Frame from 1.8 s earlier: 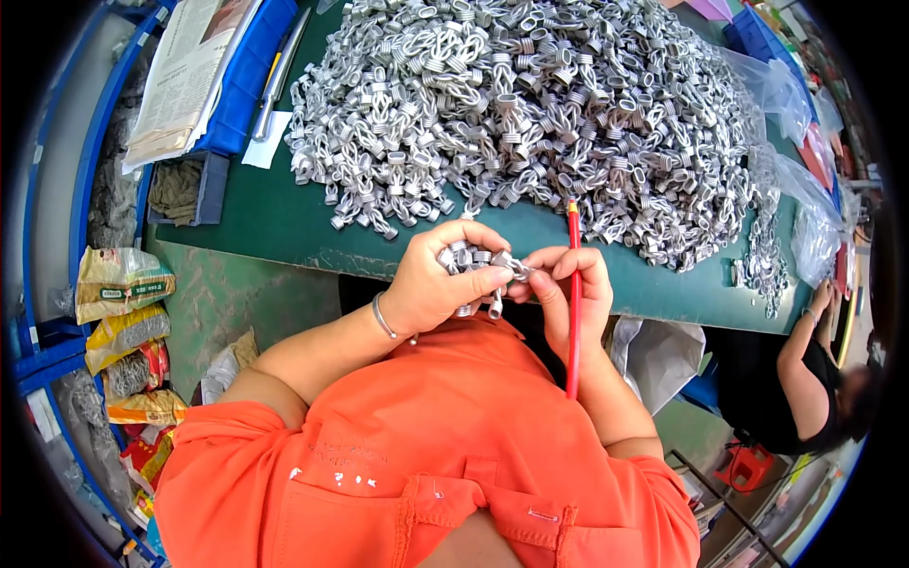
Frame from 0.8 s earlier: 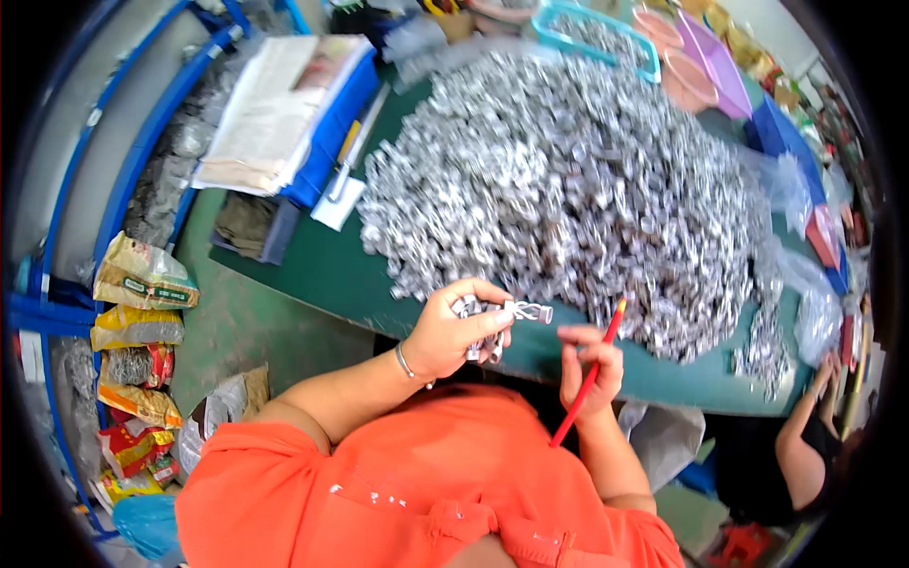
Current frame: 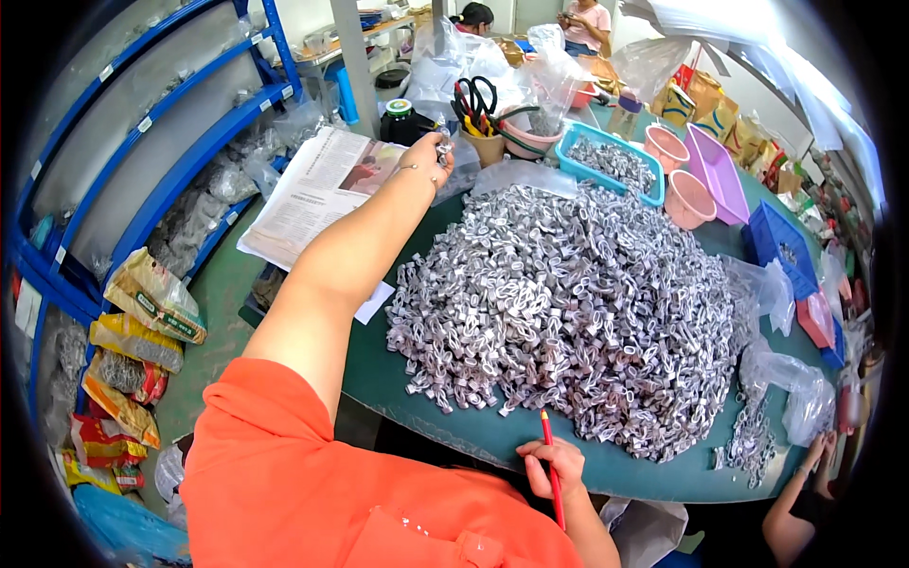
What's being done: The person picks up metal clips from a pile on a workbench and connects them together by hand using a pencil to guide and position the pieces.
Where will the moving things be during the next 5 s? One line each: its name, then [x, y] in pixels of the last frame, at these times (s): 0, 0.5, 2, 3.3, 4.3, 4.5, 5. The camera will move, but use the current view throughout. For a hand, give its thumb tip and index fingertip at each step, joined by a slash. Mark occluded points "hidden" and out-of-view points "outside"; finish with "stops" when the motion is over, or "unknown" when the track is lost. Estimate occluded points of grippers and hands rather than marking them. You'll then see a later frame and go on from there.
red pencil: [554, 471] [622, 445] [509, 431] [550, 473] [511, 436] [544, 459] [552, 466]
bunch of metal clips: [443, 151] [603, 379] hidden hidden hidden hidden hidden
bunch of metal clips: hidden hidden hidden [499, 443] [451, 432] stops
silver metal clip: hidden hidden hidden hidden hidden [503, 422] [494, 444]
left hand: [442, 135]/[446, 138] [613, 386]/[613, 346] [462, 413]/[465, 407] [477, 451]/[481, 435] [469, 438]/[467, 435] [476, 437]/[481, 425] [479, 445]/[484, 430]
right hand: [529, 455]/[534, 457] [628, 373]/[601, 342] [503, 419]/[509, 411] [512, 456]/[538, 445] [502, 416]/[504, 409] [518, 429]/[527, 430] [518, 444]/[529, 439]

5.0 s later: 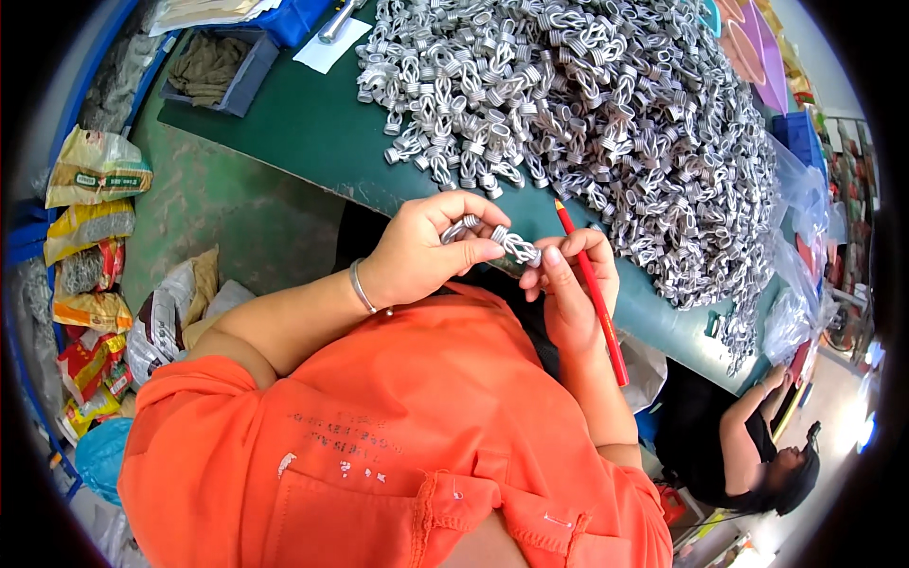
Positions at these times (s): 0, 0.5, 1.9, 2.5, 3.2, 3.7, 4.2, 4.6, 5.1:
red pencil: [595, 291] [597, 305] [599, 300] [614, 301] [604, 305] [576, 288] [555, 256] [584, 278] [598, 291]
bunch of metal clips: [459, 230] [471, 239] [508, 240] [466, 225] [456, 232] [461, 245] [445, 215] [454, 228] [457, 231]
silver metal clip: hidden hidden [593, 237] [533, 247] [534, 247] hidden hidden hidden hidden
silver metal clip: hidden hidden hidden hidden hidden hidden [513, 199] [514, 234] [530, 241]
left hand: [497, 248]/[503, 224] [507, 264]/[516, 237] [494, 214]/[510, 215] [507, 241]/[513, 231] [504, 255]/[513, 232] [487, 222]/[501, 215] [490, 231]/[488, 199] [492, 244]/[495, 222] [497, 245]/[501, 226]
right hand: [551, 251]/[566, 246] [546, 269]/[589, 265] [585, 255]/[602, 262] [568, 250]/[592, 250] [554, 265]/[597, 264] [536, 234]/[555, 248] [526, 216]/[549, 225] [552, 240]/[569, 238] [541, 260]/[589, 253]

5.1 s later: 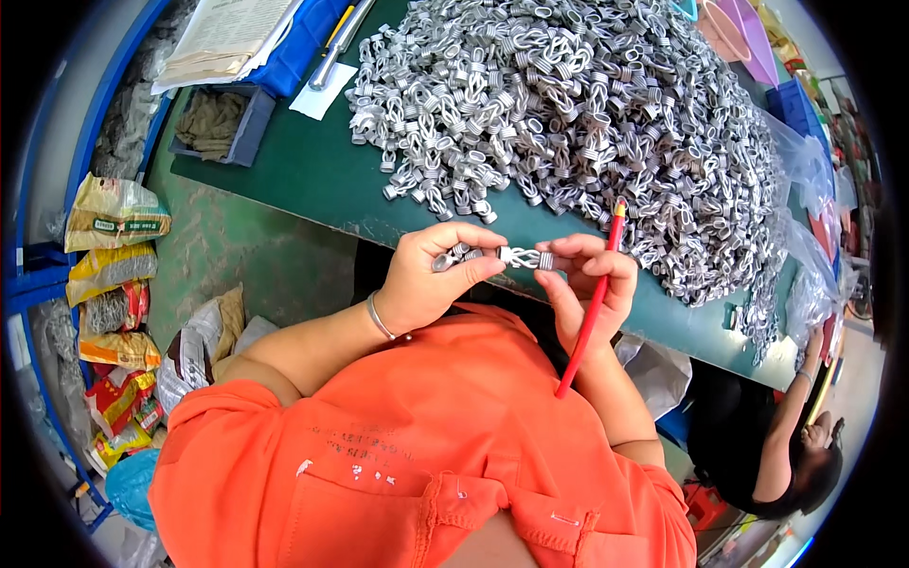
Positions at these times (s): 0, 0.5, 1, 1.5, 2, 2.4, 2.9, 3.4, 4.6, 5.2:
red pencil: [596, 300] [543, 268] [564, 280] [586, 295] [590, 297] [560, 269] [562, 249] [584, 283] [523, 248] [580, 291]
bunch of metal clips: [456, 257] [437, 263] [444, 248] [457, 258] [459, 261] [443, 264] [440, 236] [453, 253] [415, 255] [452, 243]
silver metal clip: hidden hidden [516, 232] [514, 261] [522, 260] hidden hidden hidden hidden hidden
silver metal clip: hidden hidden hidden hidden hidden hidden [502, 207] [508, 256] hidden hidden
left hand: [495, 265]/[498, 247] [451, 234]/[468, 233] [480, 252]/[482, 236] [492, 269]/[495, 249] [498, 276]/[504, 252] [454, 230]/[469, 224] [476, 238]/[477, 223] [493, 268]/[493, 245] [428, 237]/[439, 231] [492, 251]/[498, 232]
right hand: [539, 275]/[583, 263] [509, 238]/[529, 235] [534, 248]/[558, 249] [545, 264]/[568, 257] [535, 277]/[578, 263] [516, 234]/[538, 242] [518, 210]/[546, 214] [543, 249]/[559, 241] [514, 223]/[524, 219] [534, 260]/[563, 259]

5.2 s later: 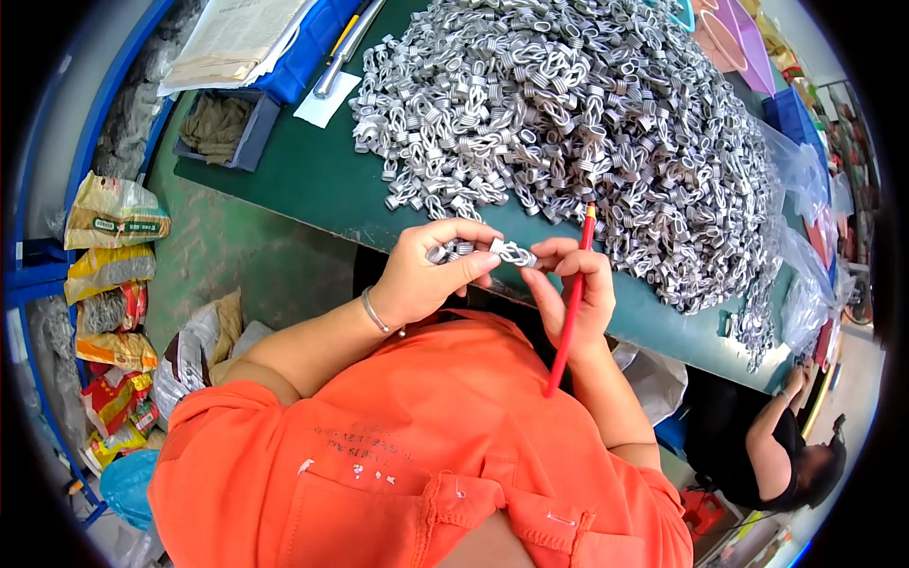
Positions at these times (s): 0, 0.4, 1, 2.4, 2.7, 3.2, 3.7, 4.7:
red pencil: [575, 298] [590, 300] [538, 260] [583, 306] [571, 309] [529, 315] [547, 278] [552, 303]
bunch of metal clips: [450, 251] [460, 265] [439, 278] [452, 270] [459, 276] [454, 273] [536, 269] hidden
left hand: [490, 259]/[495, 241] [495, 278]/[503, 252] [447, 243]/[458, 245] [487, 287]/[492, 263] [495, 293]/[501, 269] [450, 222]/[494, 242] [462, 179]/[554, 226] [413, 201]/[412, 179]
right hand: [530, 268]/[558, 267] [536, 277]/[576, 263] [515, 231]/[525, 226] [538, 268]/[555, 265] [522, 287]/[554, 278] [477, 299]/[492, 291] [526, 243]/[538, 241] [535, 284]/[542, 272]

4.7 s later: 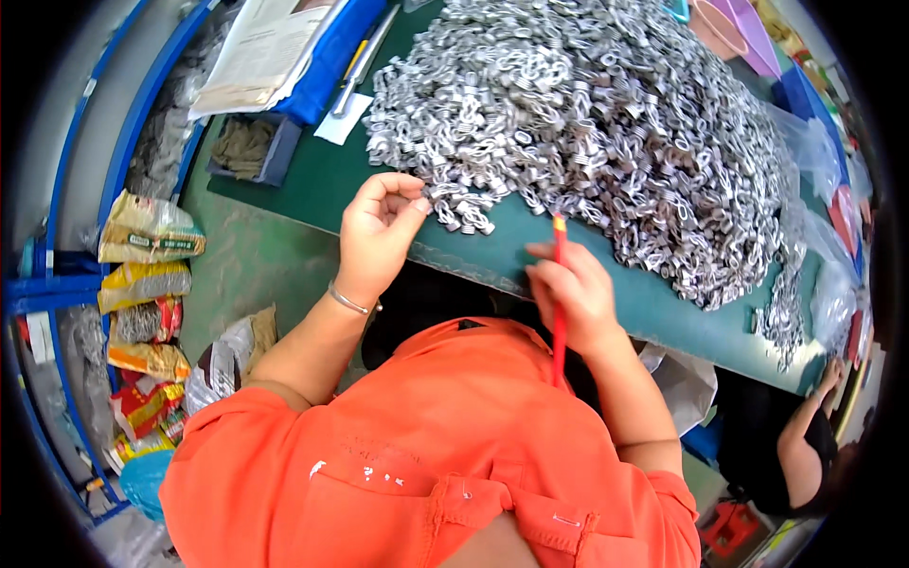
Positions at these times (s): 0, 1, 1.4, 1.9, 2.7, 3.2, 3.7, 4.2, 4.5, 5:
red pencil: [560, 298] [579, 290] [542, 300] [516, 258] [567, 287] [535, 286] [521, 262] [558, 281] [562, 292] [477, 241]
bunch of metal clips: hidden [509, 256] [475, 266] [437, 253] [446, 263] [448, 259] [422, 246] [437, 256] [440, 254] [389, 238]
silver metal clip: hidden hidden hidden [475, 230] [498, 260] [461, 251] hidden hidden hidden hidden
silver metal clip: hidden hidden hidden hidden hidden hidden [482, 218] [486, 254] [491, 253] hidden
left hand: [421, 205]/[418, 185] [490, 273]/[494, 247] [463, 235]/[491, 245] [467, 260]/[458, 231] [477, 277]/[477, 251] [453, 248]/[473, 235] [450, 245]/[450, 230] [471, 262]/[474, 239] [468, 260]/[474, 242] [410, 226]/[414, 224]
right hand: [543, 281]/[547, 267] [528, 267]/[563, 255] [491, 276]/[517, 279] [491, 240]/[497, 233] [514, 271]/[549, 249] [497, 256]/[510, 258] [495, 241]/[511, 233] [507, 261]/[537, 245] [503, 269]/[550, 258] [454, 224]/[460, 210]

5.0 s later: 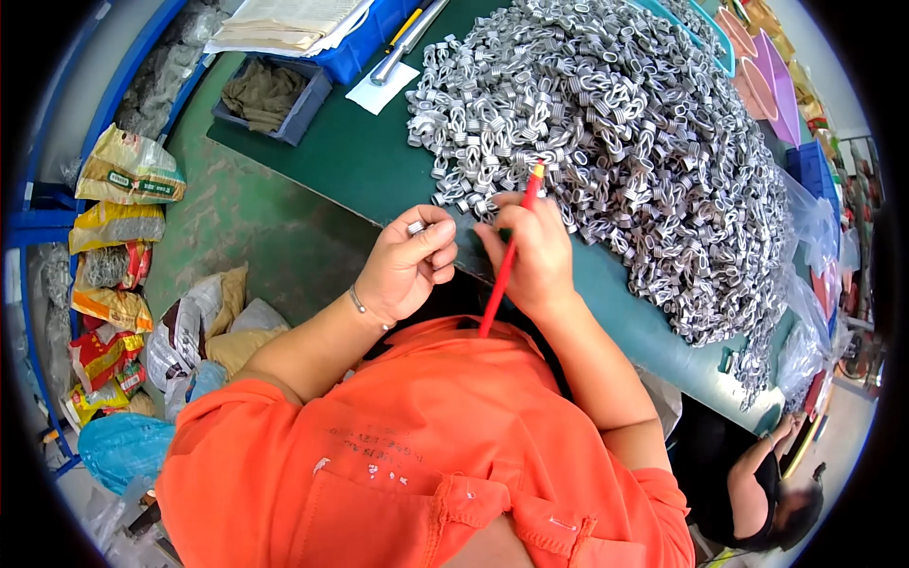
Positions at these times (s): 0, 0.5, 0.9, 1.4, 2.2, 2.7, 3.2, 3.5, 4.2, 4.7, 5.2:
red pencil: [511, 250] [574, 280] [593, 313] [585, 313] [579, 318] [531, 271] [580, 303] [578, 316] [490, 257] [533, 276] [550, 277]
bunch of metal clips: [418, 229] [459, 250] [472, 257] [477, 264] [471, 258] [443, 253] [460, 250] [469, 259] [409, 228] [438, 233] [446, 238]
silver metal clip: hidden [539, 230] [530, 265] [529, 278] [520, 273] hidden hidden hidden hidden hidden hidden
silver metal clip: hidden [498, 225] [498, 225] [498, 225] [498, 225] [500, 227] [514, 258] [526, 269] hidden hidden hidden
left hand: [443, 220]/[447, 219] [489, 257]/[492, 243] [502, 274]/[505, 254] [511, 285]/[515, 259] [496, 266]/[508, 249] [474, 239]/[470, 234] [496, 258]/[500, 240] [507, 281]/[510, 257] [416, 208]/[423, 199] [438, 206]/[451, 205] [446, 215]/[453, 209]
right hand: [488, 227]/[503, 216] [546, 246]/[566, 247] [549, 282]/[575, 285] [546, 282]/[564, 276] [527, 293]/[570, 288] [515, 243]/[529, 241] [538, 265]/[559, 261] [529, 286]/[568, 283] [490, 240]/[482, 227] [527, 258]/[523, 248] [522, 247]/[544, 245]

